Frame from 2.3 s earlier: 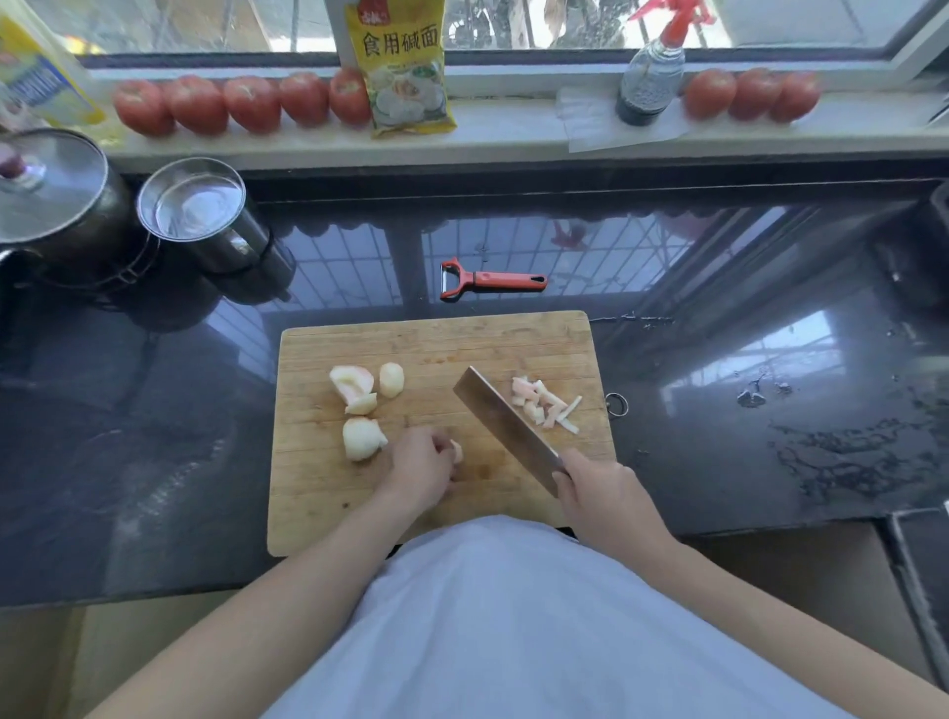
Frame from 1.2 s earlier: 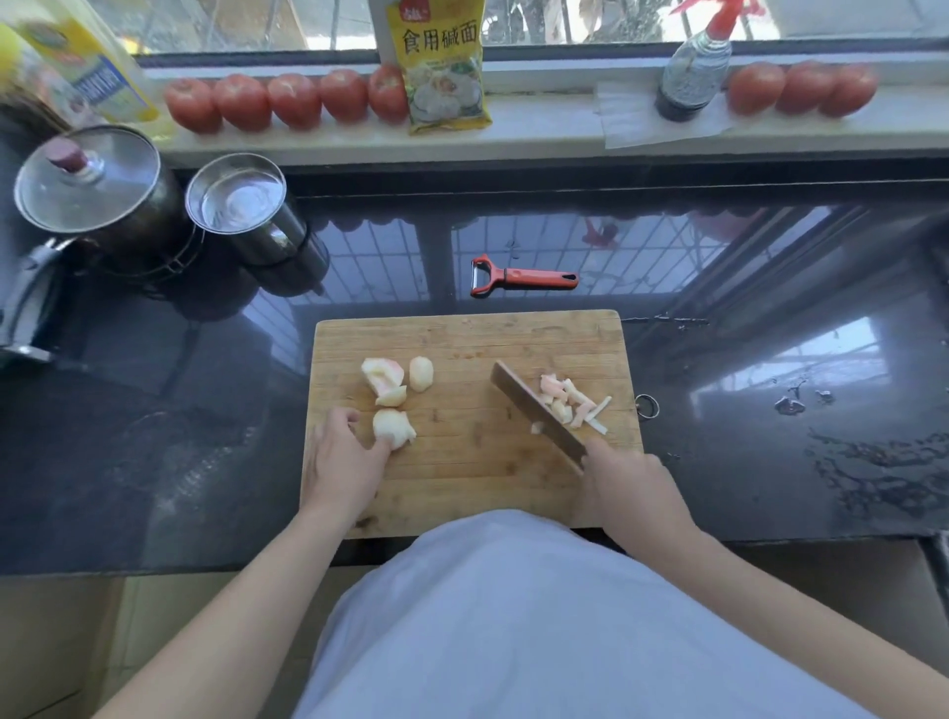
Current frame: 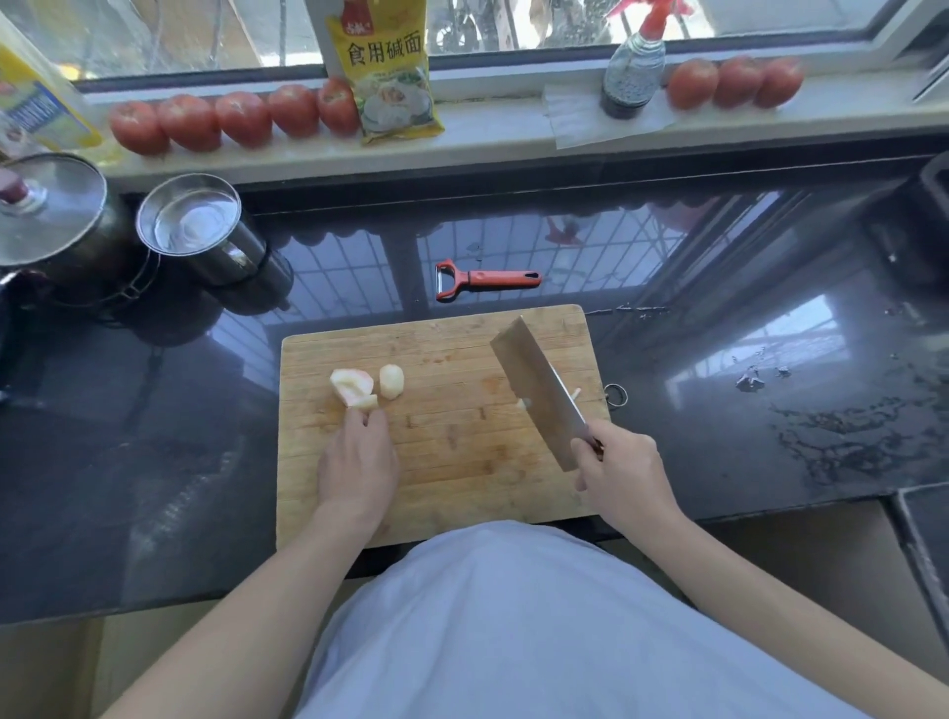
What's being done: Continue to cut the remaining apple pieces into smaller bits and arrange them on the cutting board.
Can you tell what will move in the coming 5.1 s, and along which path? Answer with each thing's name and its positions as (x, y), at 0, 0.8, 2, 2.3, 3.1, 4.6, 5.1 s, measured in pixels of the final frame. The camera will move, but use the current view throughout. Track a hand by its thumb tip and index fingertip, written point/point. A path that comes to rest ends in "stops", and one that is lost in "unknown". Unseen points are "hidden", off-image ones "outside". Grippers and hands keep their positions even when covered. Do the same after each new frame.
steel cleaver with wooden handle: (544, 397) (571, 409) (487, 448) (491, 465) (501, 466) (546, 393) (545, 448)
large peeled apple chunk: hidden (373, 478) (373, 478) (373, 478) (373, 478) (438, 455) (441, 455)
left hand: (373, 436)/(379, 435) (508, 440)/(543, 400) (476, 458)/(486, 469) (466, 452)/(488, 467) (474, 459)/(486, 475) (419, 453)/(418, 432) (507, 433)/(527, 446)
right hand: (584, 445)/(590, 464) (603, 455)/(593, 467) (561, 501)/(552, 499) (584, 543)/(559, 505) (582, 532)/(578, 522) (588, 431)/(595, 449) (592, 472)/(565, 442)

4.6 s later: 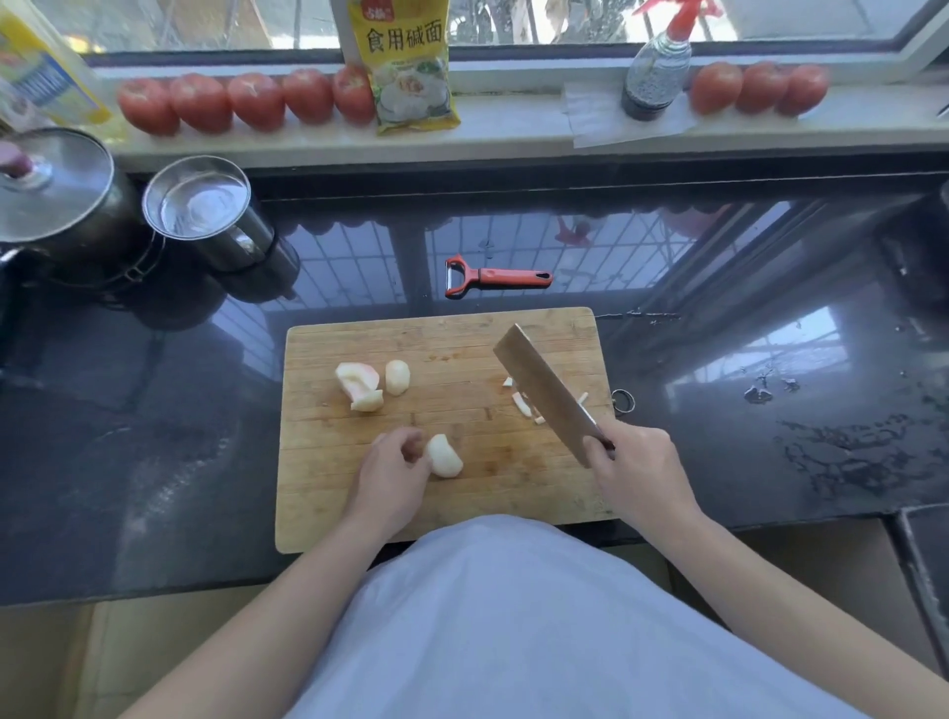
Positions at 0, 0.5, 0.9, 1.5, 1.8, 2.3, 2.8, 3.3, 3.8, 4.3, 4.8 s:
steel cleaver with wooden handle: (555, 397) (551, 453) (550, 440) (488, 459) (482, 460) (502, 471) (529, 424) (575, 447) (568, 461) (548, 473) (550, 414)
large peeled apple chunk: (442, 455) (445, 455) (447, 455) (470, 456) (474, 457) (479, 458) (474, 456) (470, 454) (467, 452) (463, 450) (481, 444)
left hand: (423, 452)/(422, 430) (514, 436)/(533, 450) (388, 397)/(400, 392) (467, 444)/(457, 446) (459, 433)/(467, 454) (461, 445)/(466, 444) (461, 443)/(450, 447) (530, 420)/(545, 437) (545, 421)/(542, 429) (464, 346)/(474, 346) (494, 448)/(495, 444)
right hand: (596, 438)/(603, 457) (597, 479)/(571, 447) (604, 486)/(592, 486) (563, 504)/(544, 495) (555, 513)/(548, 501) (585, 542)/(574, 526) (577, 472)/(573, 487) (630, 468)/(604, 446) (632, 484)/(600, 465) (626, 514)/(593, 484) (601, 466)/(617, 486)

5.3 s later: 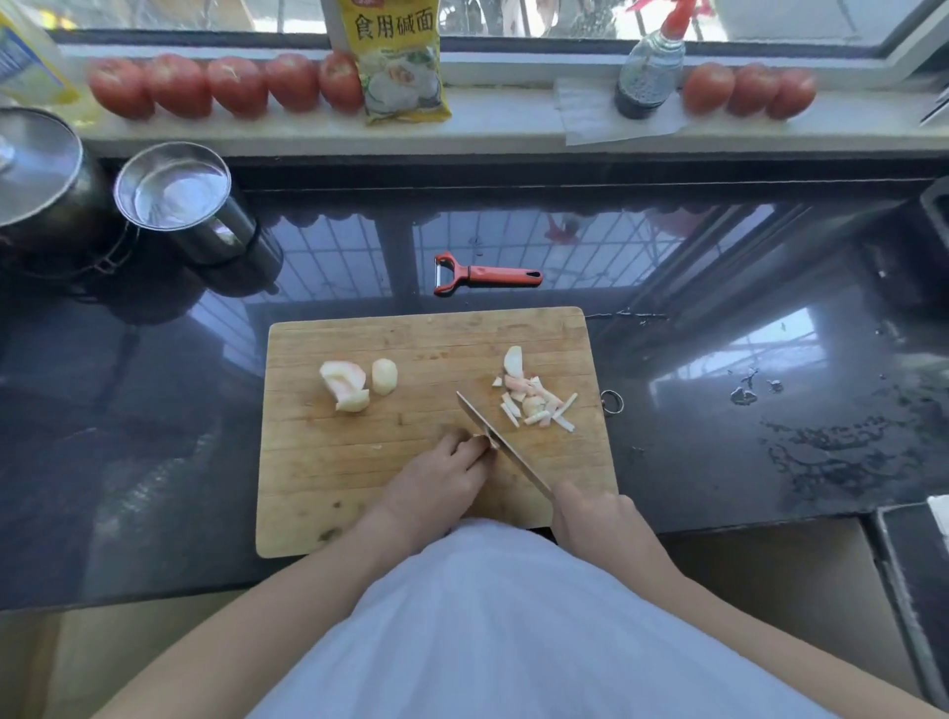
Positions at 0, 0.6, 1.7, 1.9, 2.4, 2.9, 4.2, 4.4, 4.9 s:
steel cleaver with wooden handle: (509, 449) (498, 446) (512, 438) (510, 455) (477, 427) (512, 461) (492, 446) (491, 430) (509, 467)
left hand: (459, 482)/(485, 454) (456, 488)/(482, 461) (448, 485)/(481, 455) (451, 478)/(481, 450) (458, 485)/(483, 454) (453, 479)/(479, 456) (451, 482)/(472, 469) stops
right hand: (568, 518)/(564, 509) (545, 499)/(541, 496) (565, 494)/(565, 503) (576, 522)/(586, 523) (528, 476)/(528, 477) (579, 536)/(576, 529) (538, 496)/(537, 490) (536, 487)/(526, 472) (572, 511)/(568, 518)

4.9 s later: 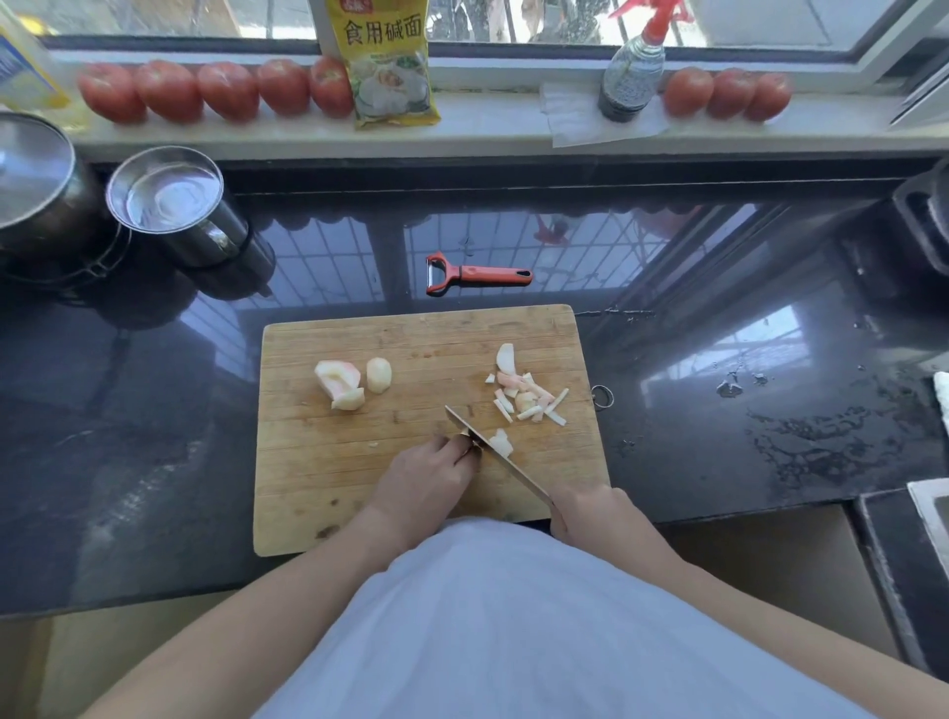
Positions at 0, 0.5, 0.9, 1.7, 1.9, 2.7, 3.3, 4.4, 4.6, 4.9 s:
steel cleaver with wooden handle: (503, 460) (505, 453) (506, 464) (499, 455) (493, 458) (494, 457) (490, 460) (480, 460) (467, 434) (490, 463)
left hand: (440, 486)/(466, 463) (453, 479)/(468, 461) (451, 479)/(468, 459) (451, 488)/(464, 467) (452, 489)/(465, 465) (443, 517)/(461, 470) (448, 499)/(467, 462) (450, 530)/(468, 472) (459, 534)/(469, 474) (447, 520)/(461, 469)
right hand: (564, 501)/(561, 508) (558, 494)/(556, 500) (569, 507)/(572, 518) (547, 496)/(556, 507) (550, 499)/(554, 514) (552, 497)/(560, 511) (548, 499)/(545, 506) (537, 497)/(533, 494) (520, 480)/(522, 489) (549, 504)/(552, 511)

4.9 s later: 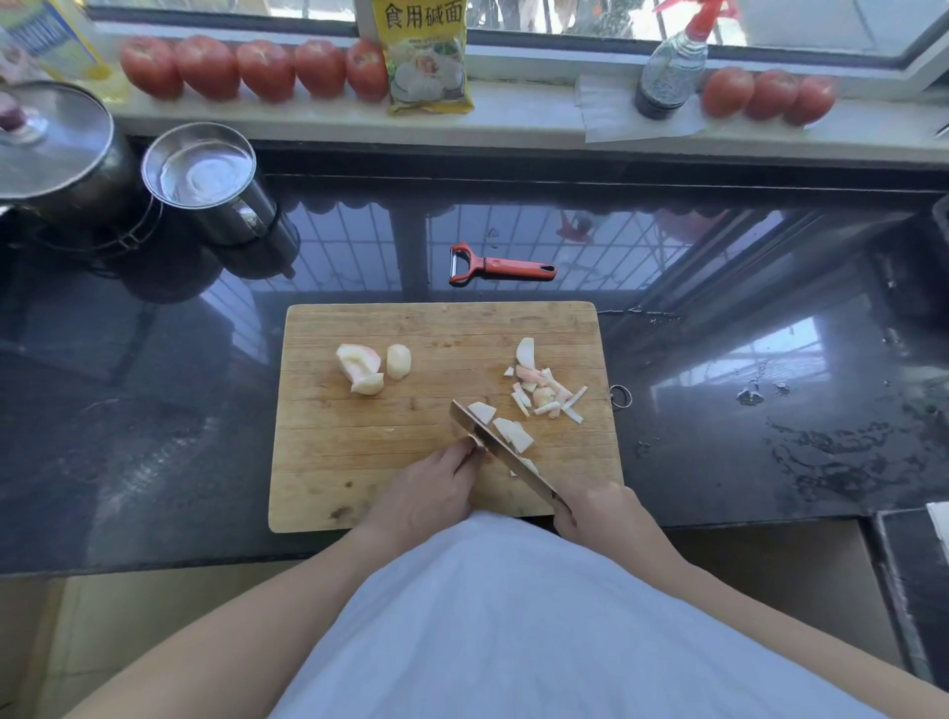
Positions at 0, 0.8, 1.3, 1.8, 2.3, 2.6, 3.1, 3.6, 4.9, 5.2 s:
steel cleaver with wooden handle: (507, 455) (492, 450) (503, 450) (512, 465) (500, 447) (504, 463) (513, 465) (527, 450) (509, 450) (507, 454)
left hand: (460, 509)/(475, 460) (454, 502)/(475, 470) (458, 533)/(475, 472) (447, 531)/(475, 468) (454, 526)/(472, 473) (457, 521)/(466, 462) (456, 524)/(471, 472) (448, 468)/(455, 462) (480, 445)/(483, 477) (477, 441)/(479, 471)
right hand: (564, 500)/(567, 507) (539, 489)/(542, 492) (554, 486)/(568, 503) (570, 504)/(569, 506) (556, 497)/(558, 515) (559, 505)/(558, 508) (572, 515)/(567, 512) (568, 501)/(573, 514) (556, 495)/(565, 508) (561, 504)/(555, 509)

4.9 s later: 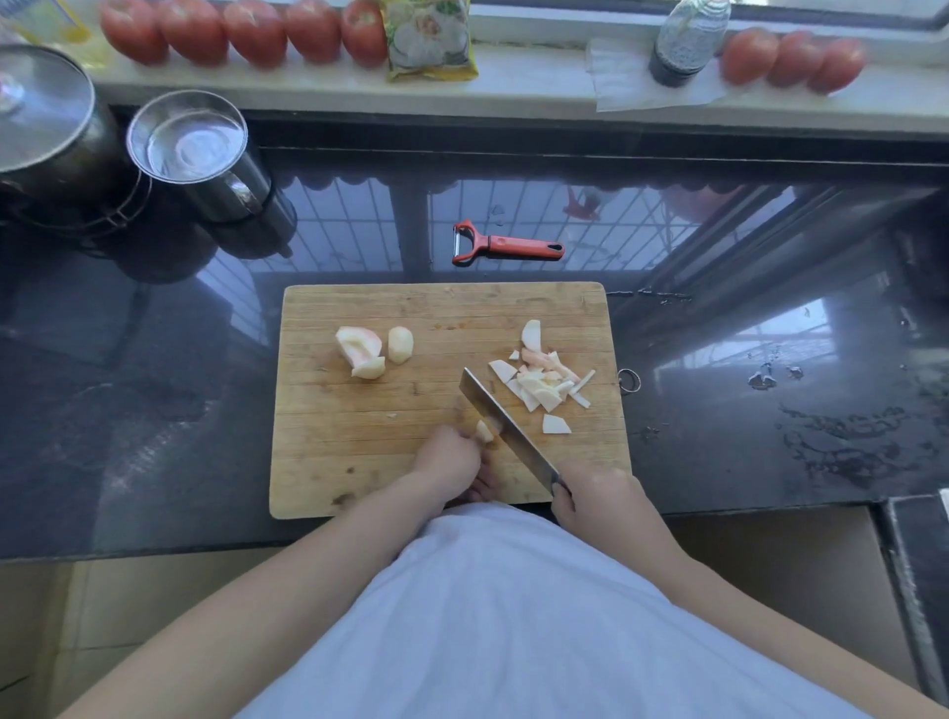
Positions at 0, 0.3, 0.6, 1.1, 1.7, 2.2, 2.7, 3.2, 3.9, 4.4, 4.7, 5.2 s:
steel cleaver with wooden handle: (515, 436) (513, 440) (518, 443) (529, 455) (493, 416) (520, 453) (480, 424) (531, 415) (518, 451) (516, 456) (496, 430) (519, 461)
left hand: (485, 431)/(488, 463) (481, 427)/(484, 457) (487, 426)/(492, 455) (484, 430)/(493, 456) (484, 430)/(492, 460) (478, 433)/(489, 457) (476, 441)/(492, 455) (480, 433)/(474, 434) (481, 442)/(488, 466) (476, 446)/(491, 465) (475, 439)/(484, 455) (469, 440)/(485, 454)
right hand: (563, 482)/(572, 496) (568, 492)/(563, 496) (574, 493)/(568, 494) (591, 515)/(593, 522) (542, 461)/(547, 474) (574, 499)/(570, 494) (537, 462)/(536, 467) (577, 464)/(593, 484) (568, 497)/(569, 499) (570, 500)/(573, 506) (545, 480)/(550, 489) (572, 508)/(567, 504)

